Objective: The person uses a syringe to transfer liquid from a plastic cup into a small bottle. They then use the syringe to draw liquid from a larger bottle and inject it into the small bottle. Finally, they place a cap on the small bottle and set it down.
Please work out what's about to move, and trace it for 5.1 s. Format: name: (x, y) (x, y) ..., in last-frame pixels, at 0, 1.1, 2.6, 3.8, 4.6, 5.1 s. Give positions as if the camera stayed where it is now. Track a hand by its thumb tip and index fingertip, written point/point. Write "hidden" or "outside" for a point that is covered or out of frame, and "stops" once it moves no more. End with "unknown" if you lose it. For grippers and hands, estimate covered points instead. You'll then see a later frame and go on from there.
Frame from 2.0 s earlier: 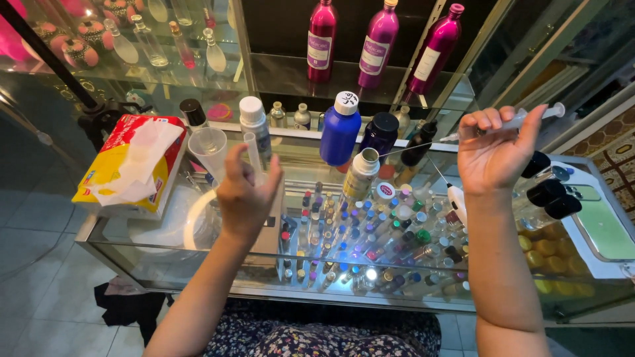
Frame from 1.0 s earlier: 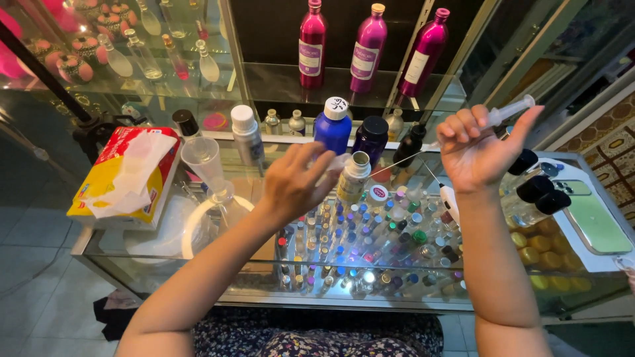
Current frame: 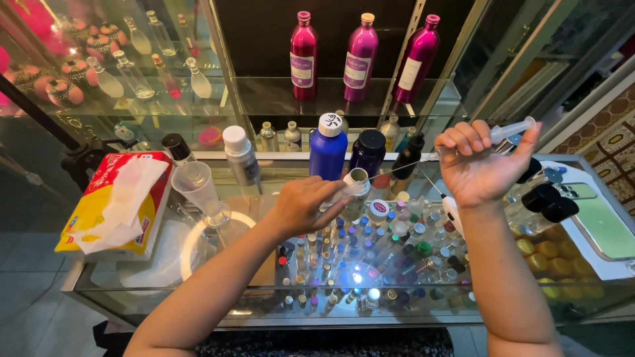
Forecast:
clear syringe with long needle: (482, 140) (468, 146) stops
right hand: (538, 128)/(489, 150) (519, 128)/(480, 155) stops

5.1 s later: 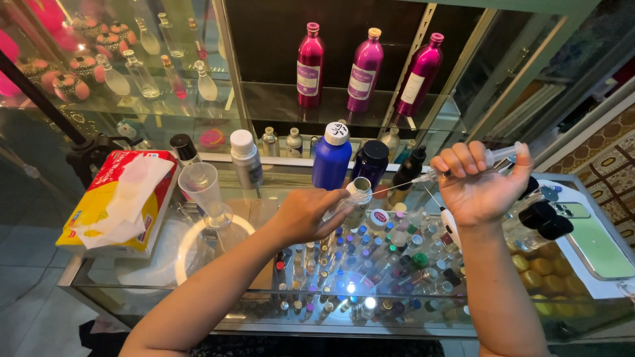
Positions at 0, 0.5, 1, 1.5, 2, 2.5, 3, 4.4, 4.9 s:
right hand: (523, 148)/(486, 172) (520, 147)/(485, 171) (518, 147)/(484, 170) (519, 147)/(485, 172) (518, 147)/(486, 172) (516, 148)/(486, 170) (514, 147)/(487, 171) stops

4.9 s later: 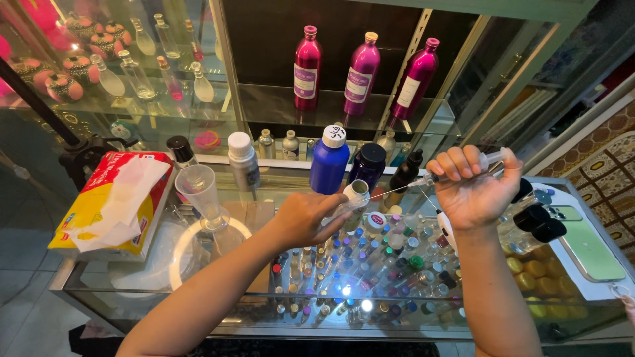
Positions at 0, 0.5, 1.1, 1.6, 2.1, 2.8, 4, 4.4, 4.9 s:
right hand: (505, 153)/(481, 173) (505, 153)/(480, 173) (500, 154)/(478, 174) (500, 152)/(479, 174) (499, 151)/(478, 173) (495, 153)/(476, 173) (493, 154)/(476, 173) (492, 154)/(477, 173) (500, 156)/(483, 173)

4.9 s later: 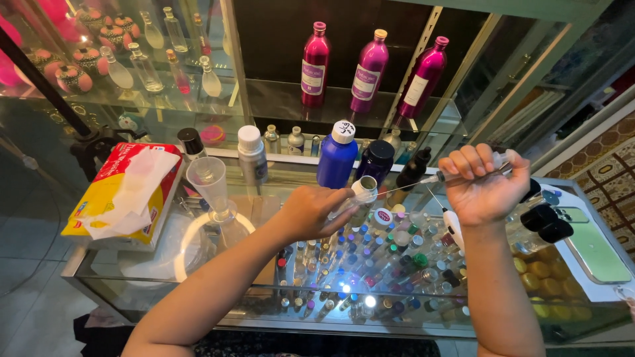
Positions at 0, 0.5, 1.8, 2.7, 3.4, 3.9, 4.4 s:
clear syringe with long needle: (470, 169) (552, 161) (460, 267) stops
narrow plastic measuring cylinder: (341, 208) (339, 202) (336, 198) (406, 270) (449, 138) (435, 149) (415, 157)
clear plastic measuring cup: (211, 184) (211, 184) (211, 184) (211, 184) (211, 187) (280, 180) (342, 170)
left hand: (355, 212)/(352, 200) (351, 206)/(348, 195) (346, 200)/(342, 190) (349, 278)/(338, 243) (238, 198)/(190, 168) (298, 198)/(271, 163) (348, 187)/(342, 155)
right hand: (511, 156)/(493, 172) (568, 150)/(555, 171) (451, 268)/(468, 260) (398, 283)/(394, 272) (442, 149)/(443, 138) (427, 155)/(441, 142) (419, 164)/(424, 149)

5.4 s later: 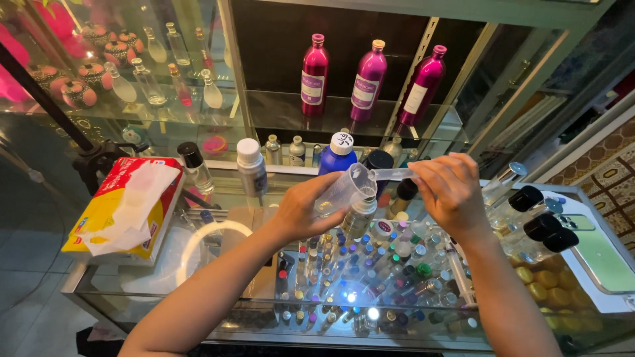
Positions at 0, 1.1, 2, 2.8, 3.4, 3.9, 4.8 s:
right hand: (411, 177)/(410, 166) (417, 174)/(411, 167) (419, 172)/(413, 168) stops

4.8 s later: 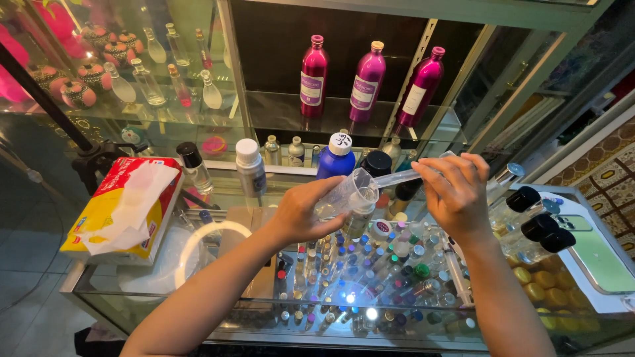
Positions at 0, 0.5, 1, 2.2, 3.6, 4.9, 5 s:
narrow plastic measuring cylinder: (408, 175) (408, 174) (407, 175) (407, 176) (413, 174) (240, 200) (242, 198)
clear plastic measuring cup: (344, 196) (344, 196) (345, 197) (345, 196) (341, 187) (198, 197) (199, 197)
left hand: (348, 213)/(345, 181) (347, 213)/(345, 180) (349, 212)/(345, 181) (347, 214)/(345, 182) (343, 213)/(342, 179) (218, 214)/(196, 185) (219, 215)/(197, 185)
right hand: (421, 171)/(415, 167) (421, 171)/(415, 167) (422, 171)/(413, 166) (419, 173)/(412, 168) (416, 174)/(417, 165) (238, 222)/(239, 208) (238, 222)/(240, 206)

